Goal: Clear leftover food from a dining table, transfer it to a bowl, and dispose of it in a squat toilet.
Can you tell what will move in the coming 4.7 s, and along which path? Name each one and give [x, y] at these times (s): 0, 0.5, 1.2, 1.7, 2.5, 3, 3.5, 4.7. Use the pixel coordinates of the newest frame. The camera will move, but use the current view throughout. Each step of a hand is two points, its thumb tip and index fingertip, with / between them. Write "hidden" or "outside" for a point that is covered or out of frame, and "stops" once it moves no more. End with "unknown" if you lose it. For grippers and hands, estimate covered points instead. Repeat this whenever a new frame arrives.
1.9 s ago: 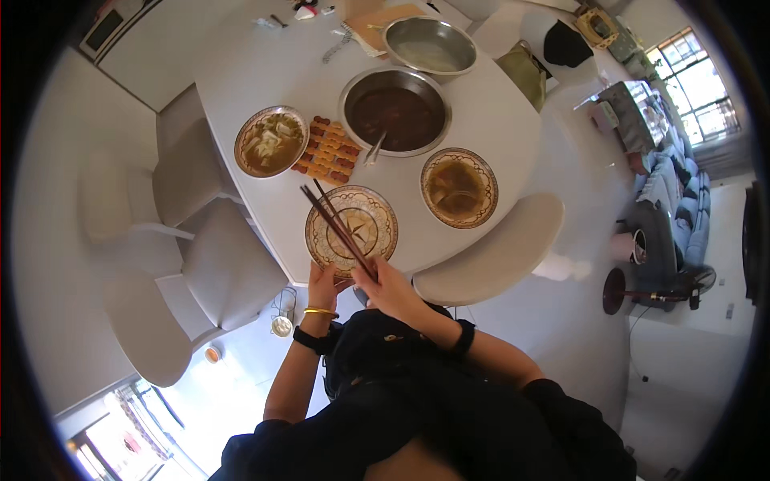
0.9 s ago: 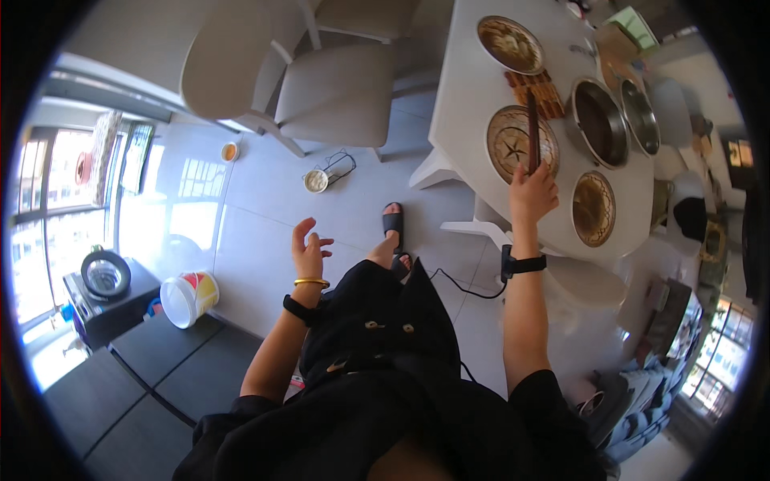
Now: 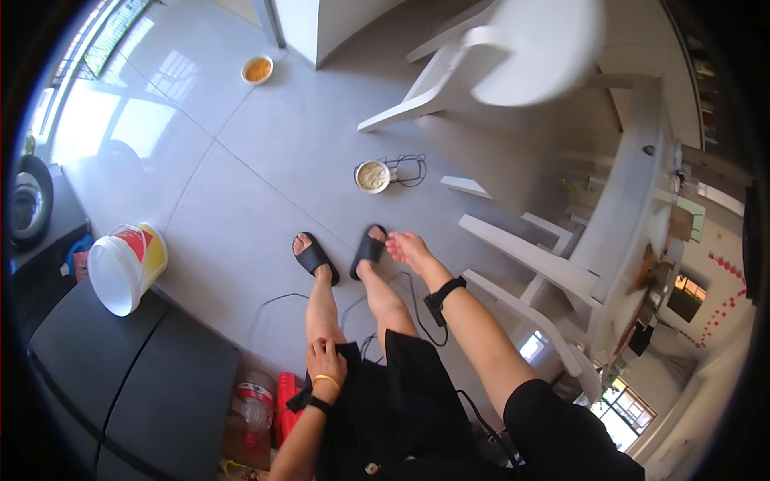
left hand: [340, 353]/[332, 339] [331, 351]/[320, 335] [332, 344]/[322, 327] unknown
right hand: [396, 232]/[392, 236] [380, 191]/[375, 193] [391, 200]/[387, 201] [388, 197]/[387, 200] [386, 198]/[384, 200] [386, 199]/[384, 201] [386, 199]/[385, 202] [382, 241]/[381, 247]

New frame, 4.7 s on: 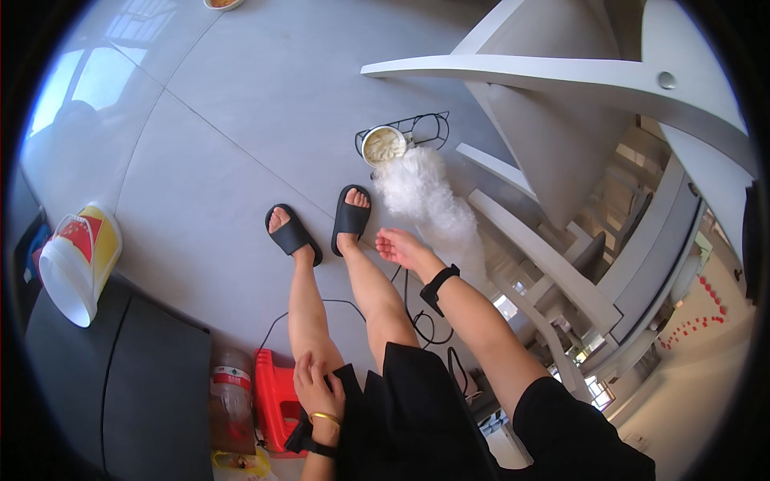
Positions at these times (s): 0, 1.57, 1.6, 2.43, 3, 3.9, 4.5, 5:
white ribbed pet bowl: [384, 146] [386, 147] [385, 148] [468, 197] hidden hidden hidden hidden
left hand: [330, 376]/[322, 362] [314, 383]/[310, 370] [314, 383]/[310, 370] [321, 379]/[314, 367] outside/[164, 456] unknown
right hand: [383, 228]/[381, 234] [383, 164]/[381, 164] [383, 165]/[381, 164] [473, 223]/[475, 222] outside unknown

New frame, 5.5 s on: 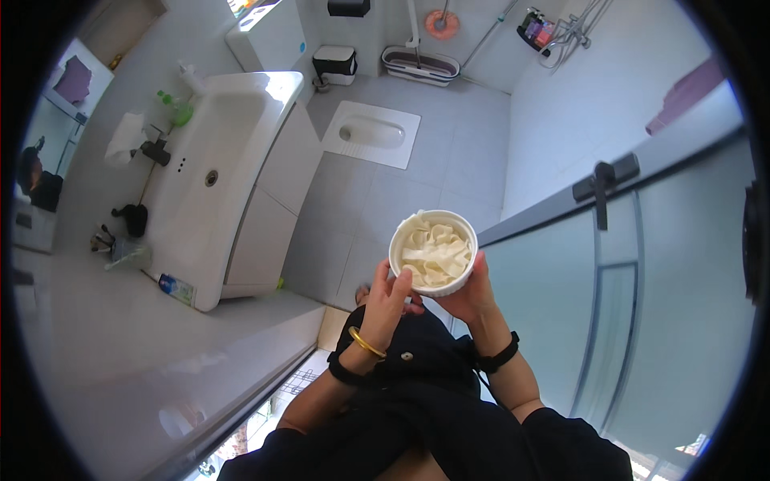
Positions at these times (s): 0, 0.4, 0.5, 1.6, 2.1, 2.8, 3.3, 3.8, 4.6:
white ribbed pet bowl: [433, 253] [392, 131] [387, 113] [358, 115] [356, 107] [358, 102] [349, 132] [339, 246] [350, 265]
left hand: [406, 270]/[407, 261] [375, 142]/[370, 142] [373, 121]/[366, 124] unknown
right hand: [482, 246]/[431, 237] [416, 128]/[420, 131] [405, 107]/[412, 110] [351, 107]/[360, 108] [347, 102]/[356, 101] [364, 93]/[364, 91] [351, 116]/[341, 127] [307, 102]/[301, 106] [257, 7]/[260, 6]

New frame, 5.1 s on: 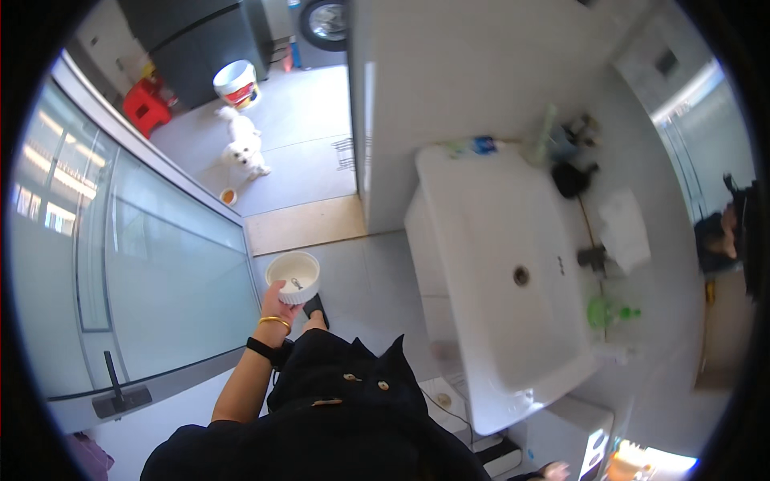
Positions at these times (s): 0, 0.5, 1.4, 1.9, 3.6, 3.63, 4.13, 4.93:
white ribbed pet bowl: [292, 278] [221, 182] [172, 169] [139, 173] [88, 239] [87, 240] [83, 247] [80, 256]
pair of brown wooden chopsticks: hidden hidden hidden hidden [70, 271] [70, 271] [68, 270] [58, 249]
left hand: [282, 280]/[286, 277] [213, 188]/[213, 187] [168, 171]/[172, 177] [136, 173]/[141, 181] [85, 235]/[91, 241] [85, 235]/[90, 242] [81, 244]/[86, 250] [78, 256]/[82, 259]
right hand: [568, 437]/[576, 437] [378, 278]/[380, 284] [200, 84]/[200, 91] [175, 97]/[178, 102] [72, 256]/[70, 258] [72, 257]/[70, 258] [68, 257]/[68, 256] [57, 236]/[58, 240]

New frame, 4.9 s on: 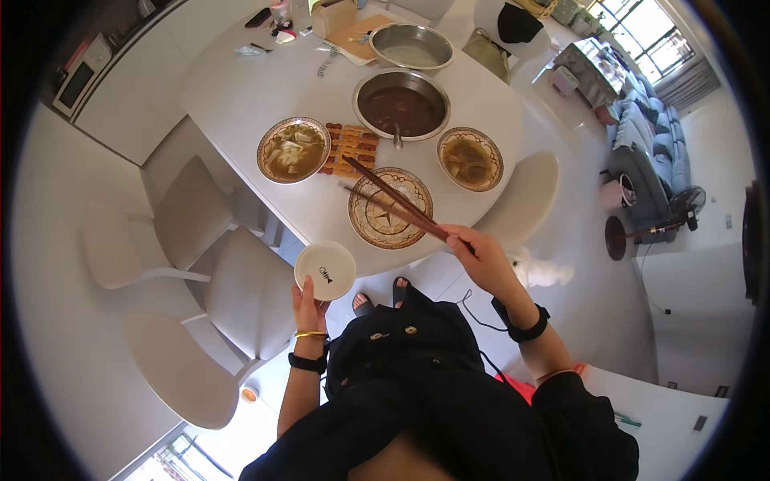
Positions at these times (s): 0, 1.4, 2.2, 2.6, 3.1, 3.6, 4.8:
white ribbed pet bowl: [325, 271] [445, 263] [457, 228] [468, 208] [467, 206] [467, 204] [464, 214]
pair of brown wooden chopsticks: [405, 218] [511, 161] [508, 149] [523, 145] [527, 150] [552, 142] [499, 140]
left hand: [308, 278]/[310, 273] [434, 273]/[421, 261] [447, 235]/[437, 225] [460, 212]/[449, 209] [461, 209]/[446, 211] [460, 206]/[447, 208] [456, 219]/[444, 218]
right hand: [453, 239]/[446, 228] [515, 154]/[512, 157] [525, 134]/[517, 141] [546, 134]/[538, 139] [542, 133]/[533, 140] [574, 125]/[563, 133] [510, 123]/[503, 131]

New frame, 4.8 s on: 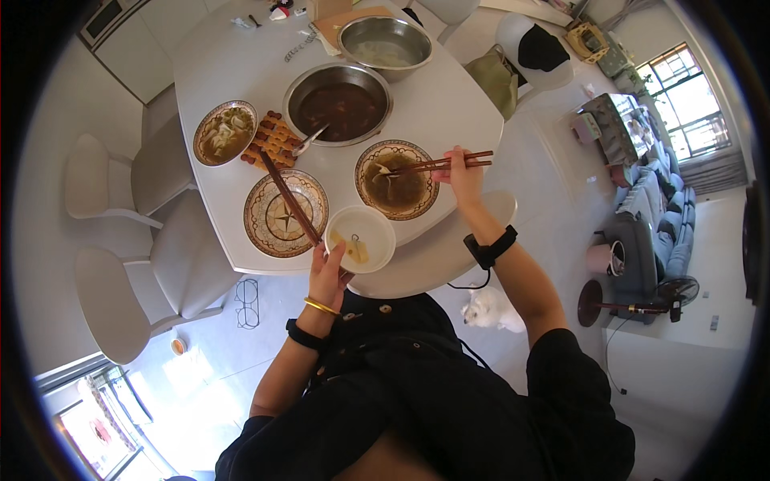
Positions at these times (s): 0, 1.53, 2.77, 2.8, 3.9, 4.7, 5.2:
white ribbed pet bowl: [360, 239] [363, 240] [356, 245] [354, 247] [190, 210] [179, 214] [180, 214]
pair of brown wooden chopsticks: [438, 165] [426, 173] [453, 239] [452, 239] [203, 163] [262, 145] [265, 148]
left hand: [343, 243]/[340, 237] [343, 243]/[343, 239] [326, 253]/[336, 241] [324, 255]/[335, 242] [174, 219]/[185, 212] [162, 222]/[174, 214] [163, 221]/[175, 214]
right hand: [457, 147]/[448, 155] [435, 156]/[430, 166] [484, 213]/[466, 224] [482, 213]/[464, 224] [208, 162]/[207, 161] [279, 132]/[269, 138] [298, 154]/[286, 152]

